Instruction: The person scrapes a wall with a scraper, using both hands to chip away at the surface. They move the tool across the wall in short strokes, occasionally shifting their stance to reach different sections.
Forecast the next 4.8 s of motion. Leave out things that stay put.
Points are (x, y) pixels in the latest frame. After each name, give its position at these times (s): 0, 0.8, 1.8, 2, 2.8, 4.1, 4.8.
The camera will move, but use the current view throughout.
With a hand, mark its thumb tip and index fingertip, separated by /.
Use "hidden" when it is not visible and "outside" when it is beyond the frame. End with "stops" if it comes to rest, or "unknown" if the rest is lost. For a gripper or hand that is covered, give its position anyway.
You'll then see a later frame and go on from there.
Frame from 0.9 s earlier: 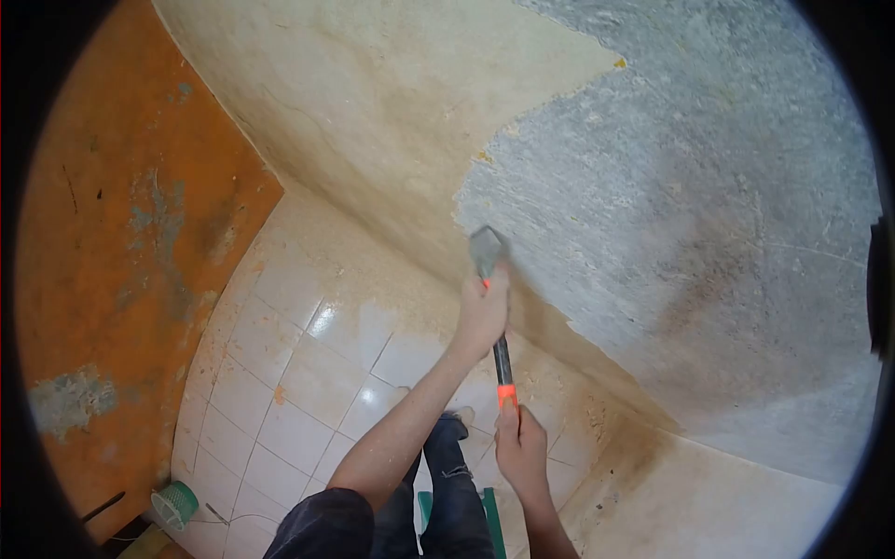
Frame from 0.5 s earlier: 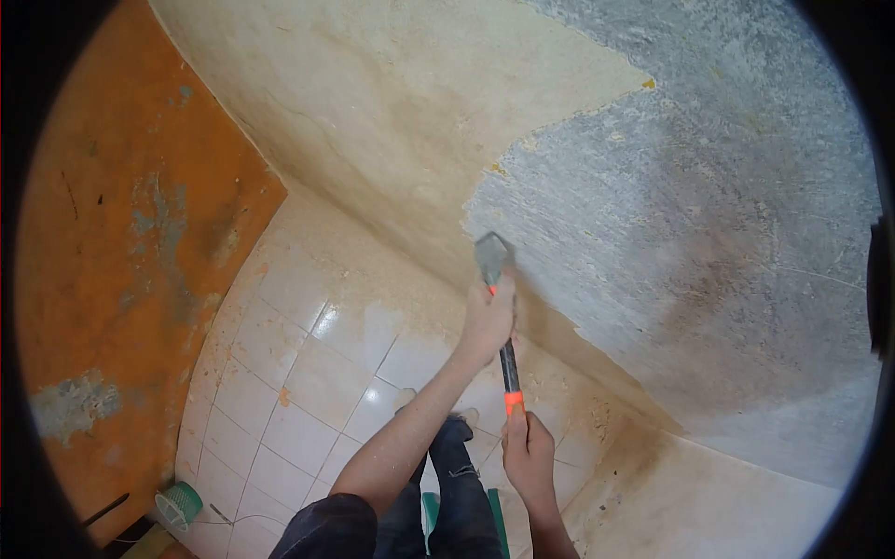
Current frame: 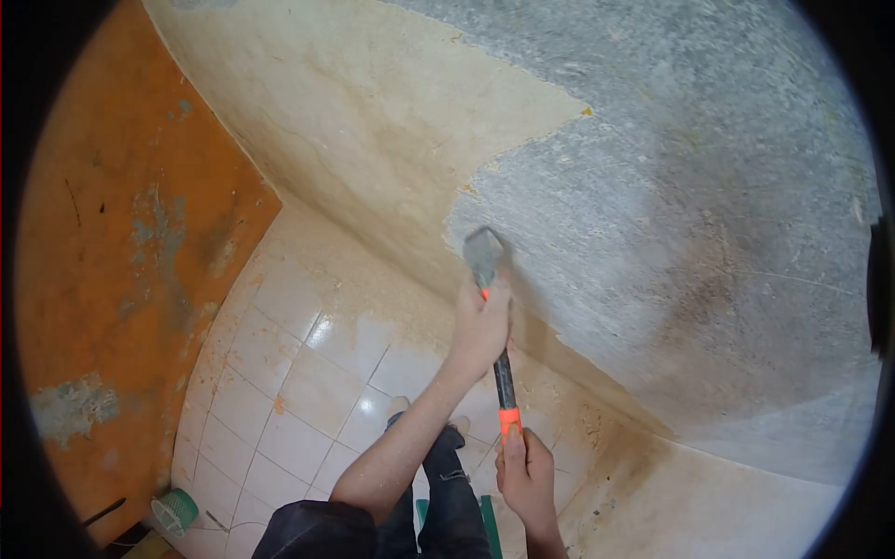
long scraper with orange and black handle: (501, 355) (501, 359) (518, 378) (513, 367) (498, 360) (495, 362) (507, 373)
left hand: (506, 271)/(502, 286) (518, 274)/(514, 286) (535, 309)/(529, 313) (516, 299)/(512, 312) (504, 294)/(501, 312) (507, 299)/(502, 316) (516, 302)/(513, 325)
right hand: (514, 435)/(503, 458) (515, 445)/(496, 466) (519, 436)/(507, 455) (520, 424)/(516, 445) (505, 425)/(503, 443) (497, 425)/(489, 440) (507, 425)/(499, 445)

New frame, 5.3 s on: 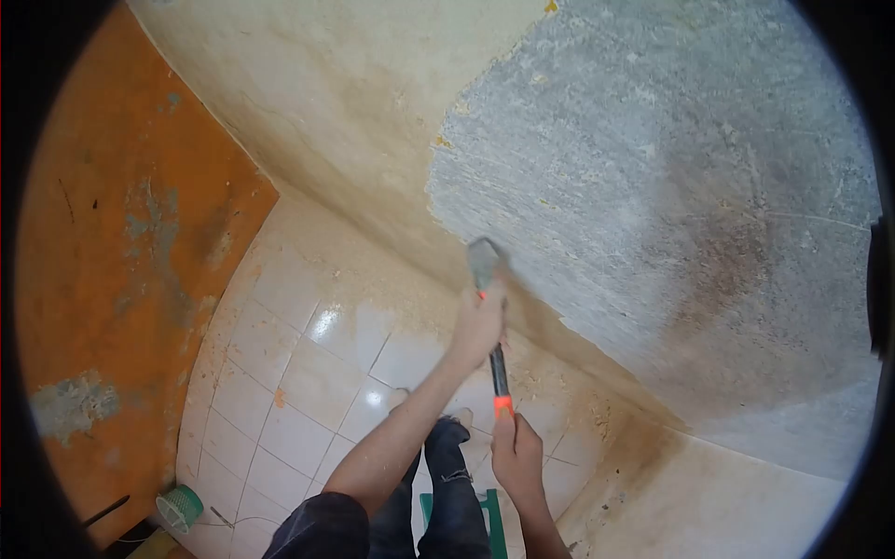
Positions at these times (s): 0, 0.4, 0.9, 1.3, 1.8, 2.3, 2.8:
long scraper with orange and black handle: (496, 349) (498, 343) (498, 357) (587, 363) (704, 454) (763, 450) (770, 390)
left hand: (502, 273)/(498, 299) (500, 272)/(493, 289) (513, 263)/(506, 277) (598, 185)/(590, 228) (789, 107)/(750, 200) (775, 33)/(795, 165) outside/(744, 105)
right hand: (503, 412)/(497, 435) (507, 418)/(502, 435) (507, 429)/(488, 443) (591, 499)/(560, 496) outside outside/(699, 530) outside/(722, 501)

